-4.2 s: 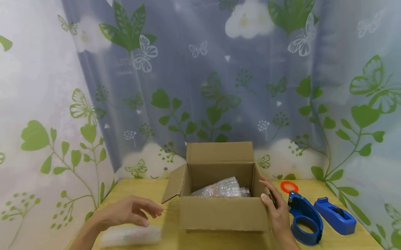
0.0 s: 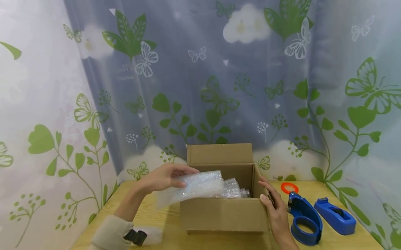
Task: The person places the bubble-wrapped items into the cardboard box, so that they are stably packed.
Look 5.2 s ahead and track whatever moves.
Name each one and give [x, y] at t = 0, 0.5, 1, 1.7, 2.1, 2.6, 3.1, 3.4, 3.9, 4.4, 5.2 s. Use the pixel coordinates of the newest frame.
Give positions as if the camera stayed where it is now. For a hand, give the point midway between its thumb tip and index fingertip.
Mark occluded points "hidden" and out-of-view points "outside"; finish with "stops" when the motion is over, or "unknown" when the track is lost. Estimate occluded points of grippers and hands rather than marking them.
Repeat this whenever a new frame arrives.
flat bubble-wrapped bluish item: [193, 187] [211, 176] [220, 179] [221, 188] stops
left hand: [193, 176] [210, 164] [220, 168] [220, 177] [221, 176] [221, 172] [209, 167] [189, 170] [169, 182] [152, 196] [136, 221]

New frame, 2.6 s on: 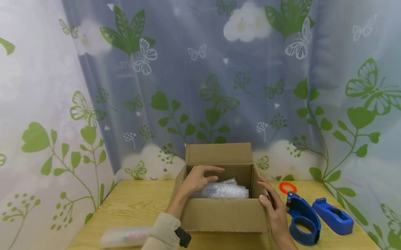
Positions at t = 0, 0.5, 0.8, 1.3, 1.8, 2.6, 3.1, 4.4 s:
bubble-wrapped pink item: [128, 237] [128, 237] [128, 237] [128, 237] [128, 237] [128, 237] [133, 235] [126, 215]
left hand: [220, 172] [208, 167] [188, 169] [167, 182] [150, 196] [134, 222] [134, 228] [125, 210]

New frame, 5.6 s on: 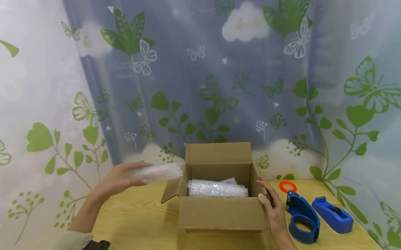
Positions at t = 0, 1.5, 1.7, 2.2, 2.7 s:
bubble-wrapped pink item: [157, 173] [222, 171] [223, 174] [225, 179] [220, 177]
left hand: [153, 170] [217, 168] [218, 170] [216, 173] [211, 171]

